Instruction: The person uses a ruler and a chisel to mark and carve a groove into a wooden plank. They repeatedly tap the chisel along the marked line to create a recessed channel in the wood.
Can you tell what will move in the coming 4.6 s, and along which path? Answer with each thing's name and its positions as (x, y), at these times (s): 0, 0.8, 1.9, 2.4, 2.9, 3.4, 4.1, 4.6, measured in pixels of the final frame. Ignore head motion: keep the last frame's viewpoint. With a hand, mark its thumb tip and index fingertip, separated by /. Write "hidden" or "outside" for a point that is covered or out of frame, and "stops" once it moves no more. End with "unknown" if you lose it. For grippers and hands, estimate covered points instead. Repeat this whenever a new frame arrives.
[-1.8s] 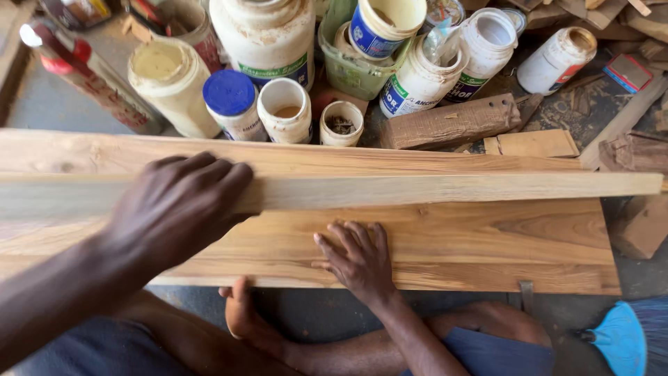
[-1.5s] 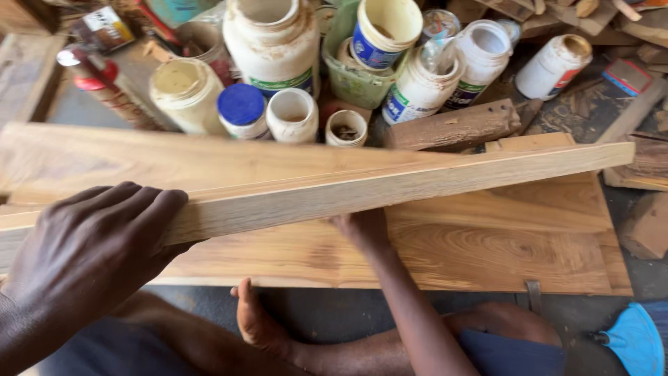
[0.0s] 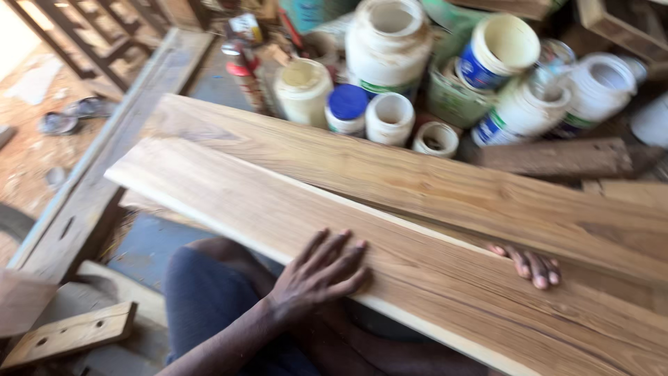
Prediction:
wooden plank with pale edge: (402, 269) (416, 270) (367, 233) (333, 220) (353, 205) (308, 195) (282, 197) (268, 194)
left hand: (342, 280)/(369, 265) (352, 313)/(379, 237) (297, 226)/(263, 198) (315, 222)/(289, 204) (324, 211)/(303, 194) (283, 198)/(267, 174) (401, 253)/(399, 212) (370, 244)/(369, 206)
right hand: (556, 263)/(545, 278) (557, 266)/(531, 222) (617, 306)/(587, 278) (640, 311)/outside (614, 249)/outside (568, 270)/(628, 289) (449, 266)/(504, 257) (436, 284)/(462, 254)

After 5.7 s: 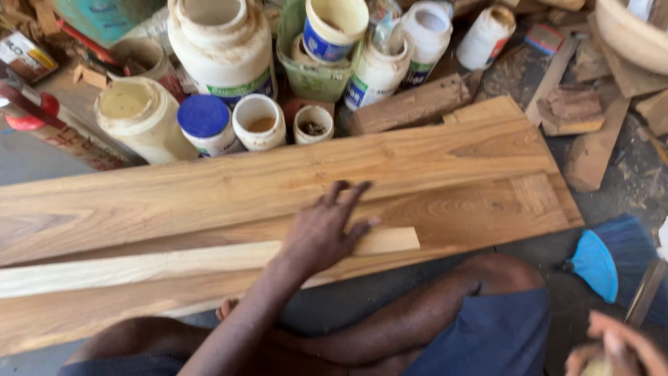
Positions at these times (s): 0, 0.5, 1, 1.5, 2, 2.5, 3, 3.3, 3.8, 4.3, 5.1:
wooden plank with pale edge: (167, 265) (199, 259) (199, 259) (199, 259) (207, 254) (207, 267) (211, 266) (209, 269) (212, 269) (211, 266) (213, 262)
chisel with wooden handle: (626, 334) (512, 330) (506, 326) (471, 299) (463, 292) (509, 329) (480, 334) (504, 337) (462, 292) (490, 339) (510, 354)
left hand: (375, 223)/(364, 182) (395, 212)/(389, 179) (384, 198)/(376, 176) (376, 189)/(368, 180) (384, 263)/(375, 203) (351, 258)/(346, 250) (353, 258)/(349, 244) (351, 257)/(347, 241) (350, 260)/(346, 238) (347, 257)/(341, 238) (348, 254)/(344, 238)
right hand: (567, 336)/(568, 311) (538, 358)/(550, 332) (485, 320)/(506, 286) (441, 310)/(452, 274) (433, 277)/(449, 261) (505, 338)/(481, 319) (481, 309)/(468, 290) (491, 298)/(485, 281) (435, 283)/(450, 258) (467, 295)/(480, 273) (452, 316)/(456, 281)

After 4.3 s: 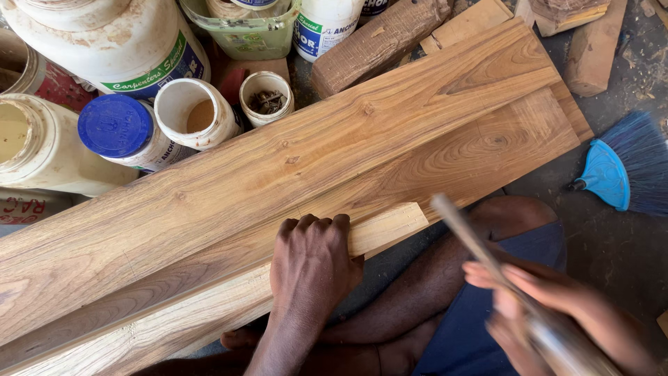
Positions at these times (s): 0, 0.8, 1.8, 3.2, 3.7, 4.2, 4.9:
chisel with wooden handle: (543, 329) (565, 336) (525, 304) (495, 304) (532, 340) (493, 306) (521, 326)
right hand: (505, 278)/(513, 244) (486, 298)/(482, 255) (509, 273)/(496, 241) (450, 296)/(462, 253) (465, 311)/(482, 271) (456, 297)/(464, 263) (470, 299)/(488, 265)

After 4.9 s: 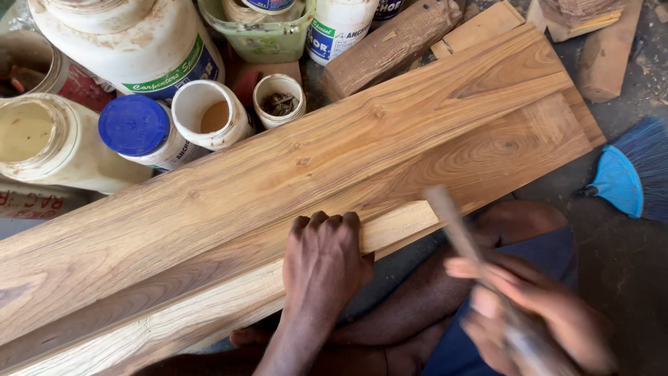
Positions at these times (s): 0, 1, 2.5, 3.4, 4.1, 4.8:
chisel with wooden handle: (522, 332) (510, 323) (516, 319) (518, 314) (538, 326) (503, 294)
right hand: (472, 305)/(488, 271) (489, 297)/(470, 267) (468, 295)/(485, 261) (504, 255)/(475, 239) (504, 265)/(479, 247) (453, 277)/(469, 239)

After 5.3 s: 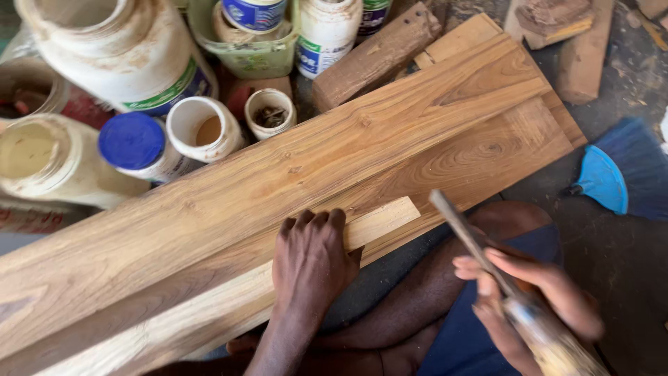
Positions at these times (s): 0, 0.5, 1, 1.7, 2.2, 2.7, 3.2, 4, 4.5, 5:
wooden plank with pale edge: (188, 311) (220, 296) (224, 296) (238, 295) (239, 299) (234, 298) stops
chisel with wooden handle: (524, 311) (580, 336) (506, 289) (499, 287) (488, 280) (494, 275) (536, 297) (536, 317) (504, 292) (510, 292)
left hand: (349, 246)/(334, 228) (403, 221)/(380, 198) (362, 250)/(339, 210) (360, 252)/(351, 210) (357, 255)/(347, 214) stops
right hand: (482, 291)/(497, 255) (539, 312)/(546, 273) (458, 283)/(465, 247) (454, 262)/(448, 250) (453, 274)/(458, 253) (464, 247)/(458, 221) (481, 235)/(465, 217) (448, 262)/(456, 242) (464, 276)/(462, 251) (490, 257)/(474, 242)

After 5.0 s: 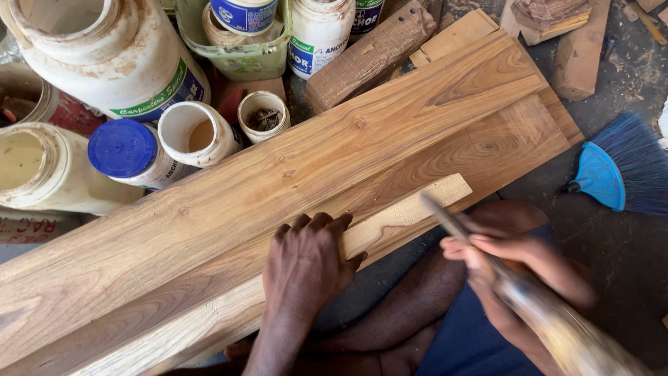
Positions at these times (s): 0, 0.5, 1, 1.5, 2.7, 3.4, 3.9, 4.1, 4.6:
chisel with wooden handle: (517, 295) (559, 325) (501, 288) (502, 278) (519, 292) (518, 290) (516, 285) (522, 298) (512, 283)
right hand: (496, 259)/(479, 243) (503, 230)/(487, 221) (479, 242)/(461, 226) (458, 257)/(459, 233) (472, 262)/(473, 240) (466, 257)/(467, 231) (477, 248)/(464, 226) (496, 229)/(475, 219) (461, 250)/(465, 224)

